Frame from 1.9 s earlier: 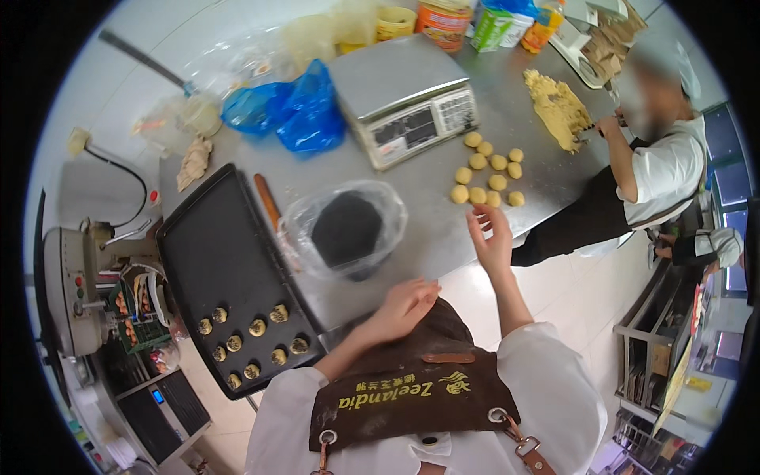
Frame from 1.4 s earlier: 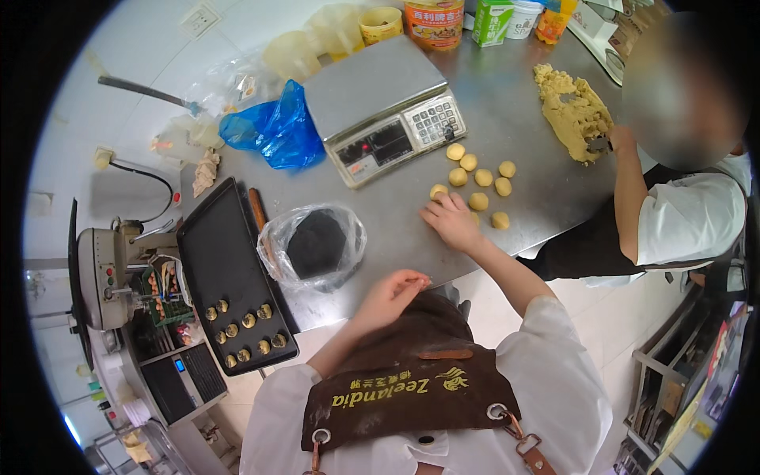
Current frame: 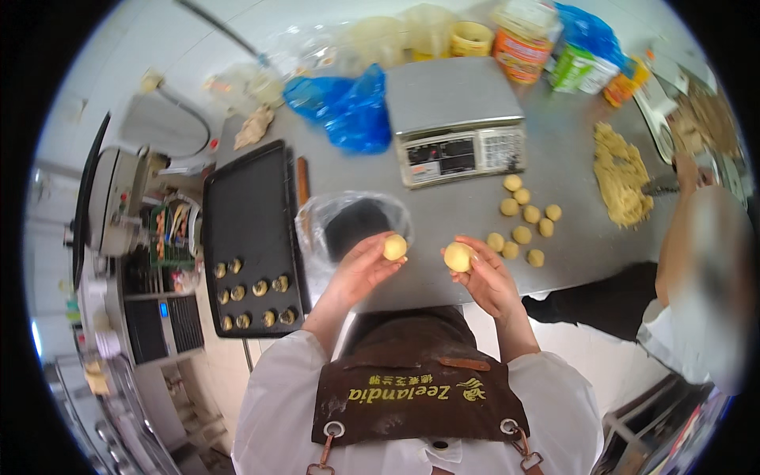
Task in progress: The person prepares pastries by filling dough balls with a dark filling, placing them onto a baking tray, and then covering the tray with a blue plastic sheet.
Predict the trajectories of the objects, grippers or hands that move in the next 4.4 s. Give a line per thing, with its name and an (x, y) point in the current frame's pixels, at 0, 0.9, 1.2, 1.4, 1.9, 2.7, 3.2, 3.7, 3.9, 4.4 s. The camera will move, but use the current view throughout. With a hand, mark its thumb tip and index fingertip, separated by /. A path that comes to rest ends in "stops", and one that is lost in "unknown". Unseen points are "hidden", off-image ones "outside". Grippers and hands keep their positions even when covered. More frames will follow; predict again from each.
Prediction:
yellow dough ball: (457, 256) (344, 227) (279, 258) (273, 261) (352, 239) (428, 271) stops
yellow dough ball: (394, 247) (304, 250) (253, 278) (223, 289) (214, 299) (243, 310) (250, 329) (240, 337) (241, 340) (252, 338)
left hand: (379, 242)/(392, 234) (308, 257)/(302, 237) (271, 285)/(255, 260) (246, 293)/(227, 270) (240, 301)/(221, 281) (273, 304)/(251, 286) (289, 322)/(265, 303) (282, 327)/(252, 305) (286, 325)/(251, 309) (293, 325)/(266, 309)
right hand: (473, 257)/(456, 238) (354, 237)/(350, 212) (299, 266)/(294, 233) (295, 265)/(297, 234) (359, 237)/(374, 220) (457, 258)/(484, 257) (285, 317)/(281, 309) (274, 317)/(277, 313) (274, 316)/(278, 312) (376, 323)/(377, 321)

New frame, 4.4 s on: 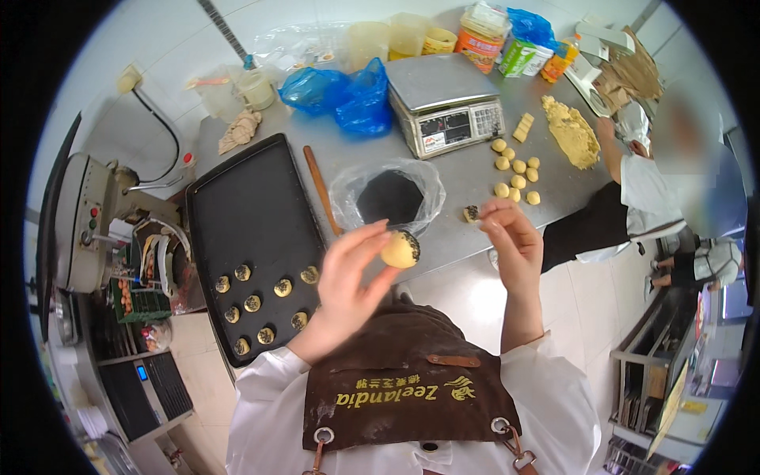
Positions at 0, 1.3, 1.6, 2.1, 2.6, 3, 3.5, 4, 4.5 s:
yellow dough ball: (471, 214) (467, 217) (420, 209) (309, 241) (306, 245) (297, 244) stops
yellow dough ball: (400, 249) (374, 250) (306, 276) (274, 251) stops
yellow dough ball: (514, 195) (514, 195) (514, 195) (514, 195) (514, 195) (514, 195) (525, 190) (536, 186) (547, 232)
left hand: (397, 262)/(384, 233) (374, 268)/(367, 239) (323, 288)/(309, 266) (295, 262)/(279, 246) (293, 266)/(285, 247) (287, 266)/(285, 248) (374, 228)/(369, 217) (498, 208)/(492, 200) (501, 206)/(489, 198)
right hand: (485, 227)/(484, 226) (466, 228)/(464, 209) (417, 221)/(416, 202) (306, 252)/(309, 233) (309, 257)/(302, 237) (302, 260)/(294, 234) (495, 198)/(498, 185) (545, 181)/(536, 175) (562, 226)/(548, 220)

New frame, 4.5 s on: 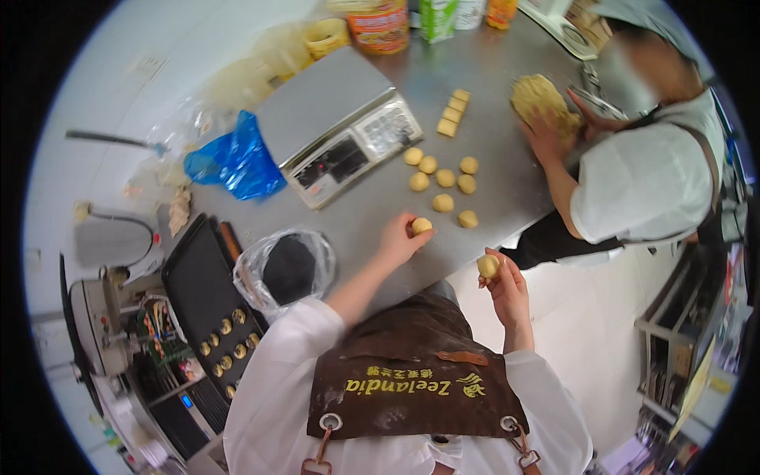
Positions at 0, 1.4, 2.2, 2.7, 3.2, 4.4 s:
yellow dough ball: (488, 266) (309, 268) (213, 332) (210, 308) (212, 307) (200, 314)
yellow dough ball: (420, 226) (280, 307) (201, 349) (202, 319) (204, 319) (193, 326)
left hand: (431, 233)/(418, 222) (289, 320)/(276, 282) (208, 354)/(201, 339) (211, 321)/(199, 311) (213, 324)/(202, 313) (422, 244)/(422, 232)
right hand: (504, 261)/(487, 252) (319, 277)/(300, 246) (213, 336)/(211, 324) (213, 314)/(207, 300) (217, 316)/(208, 304) (468, 230)/(480, 218)

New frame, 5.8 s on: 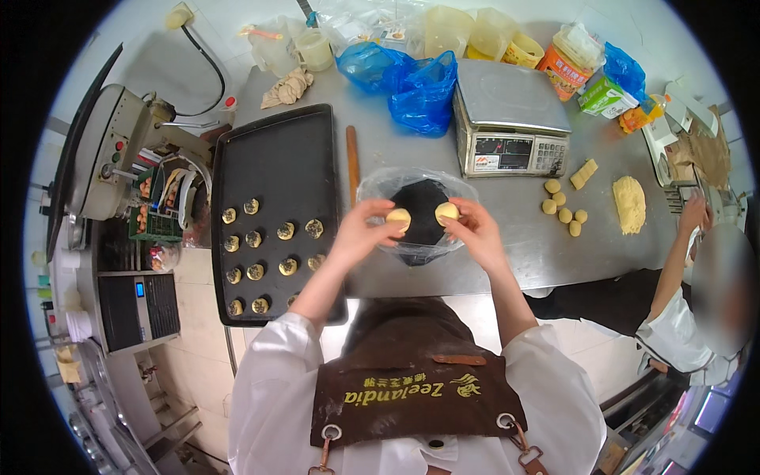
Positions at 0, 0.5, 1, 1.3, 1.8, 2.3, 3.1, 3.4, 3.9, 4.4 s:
yellow dough ball: (446, 214) (416, 199) (317, 187) stops
yellow dough ball: (398, 220) (371, 219) (277, 201) (292, 195) stops
yellow dough ball: (575, 228) (575, 228) (575, 228) (575, 228) (575, 228) (575, 228) (577, 265) (588, 287) (544, 237) (441, 222)
yellow dough ball: (581, 216) (581, 216) (581, 216) (581, 216) (581, 216) (581, 216) (581, 216) (572, 220) (492, 212) (390, 221)
left hand: (402, 221)/(395, 206) (370, 228)/(365, 201) (293, 211)/(285, 191) (305, 207)/(297, 186) (306, 205)/(291, 175) (408, 205)/(404, 183) (573, 230)/(581, 217) (569, 228)/(577, 216) (482, 203)/(490, 197) (387, 224)/(385, 208)
right hand: (446, 221)/(447, 202) (418, 210)/(414, 189) (316, 198)/(324, 178) (319, 200)/(325, 175) (317, 206)/(317, 179) (474, 225)/(483, 209) (578, 268)/(576, 262) (595, 292)/(583, 280) (558, 236)/(538, 222) (444, 220)/(443, 213)

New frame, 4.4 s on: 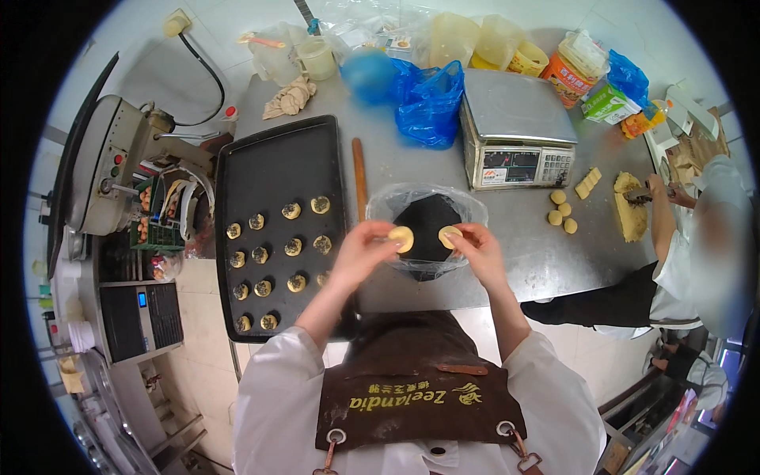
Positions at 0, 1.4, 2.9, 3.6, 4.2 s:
yellow dough ball: (450, 237) (270, 186) (258, 189) stops
yellow dough ball: (400, 239) (248, 192) (234, 198) stops
yellow dough ball: (555, 217) (555, 217) (550, 219) (584, 291) (481, 238)
yellow dough ball: (570, 226) (570, 226) (570, 226) (507, 225) (417, 226)
left hand: (398, 241)/(395, 225) (258, 200)/(244, 187) (496, 242)/(497, 230) (558, 238)/(566, 232) (414, 226)/(419, 214)
right hand: (453, 235)/(452, 228) (264, 195)/(273, 179) (537, 218)/(556, 220) (575, 293)/(582, 284) (488, 245)/(480, 225)

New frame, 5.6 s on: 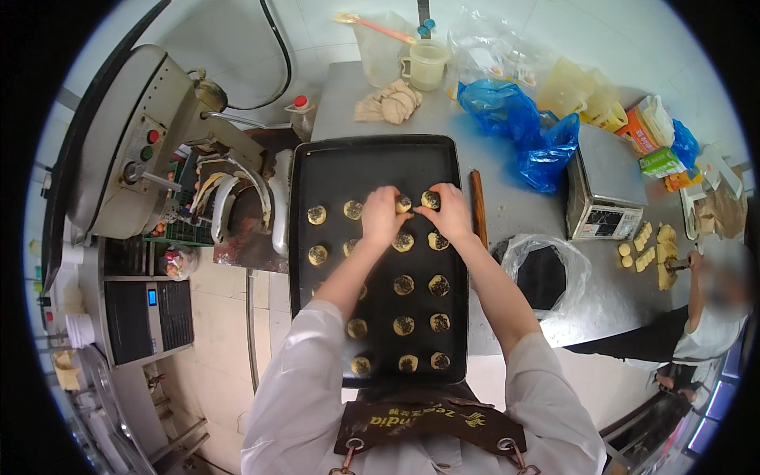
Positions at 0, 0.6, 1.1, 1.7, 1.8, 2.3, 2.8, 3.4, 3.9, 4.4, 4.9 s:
yellow dough ball: (627, 260) (627, 260) (627, 260) (620, 308) (621, 320) (602, 306) (561, 288) (545, 276) (373, 193) (358, 173) (347, 170)
yellow dough ball: (625, 249) (625, 249) (625, 249) (608, 258) (604, 260) (580, 271) (530, 279) (481, 276) (320, 199) (329, 179) (328, 180)
left hand: (407, 214)/(396, 193) (406, 219)/(405, 196) (498, 216)/(495, 187) (610, 256)/(616, 253) (602, 253)/(608, 249) (577, 267)/(577, 256) (531, 284)/(526, 269) (478, 283)/(481, 255) (333, 207)/(323, 186) (335, 188)/(332, 169) (308, 161)/(306, 156)
right hand: (419, 209)/(433, 190) (425, 216)/(431, 187) (613, 258)/(623, 257) (611, 306)/(616, 301) (612, 317)/(617, 312) (602, 307)/(596, 292) (552, 293)/(560, 279) (542, 286)/(540, 255) (366, 202)/(375, 182) (350, 185)/(357, 163) (358, 178)/(369, 160)

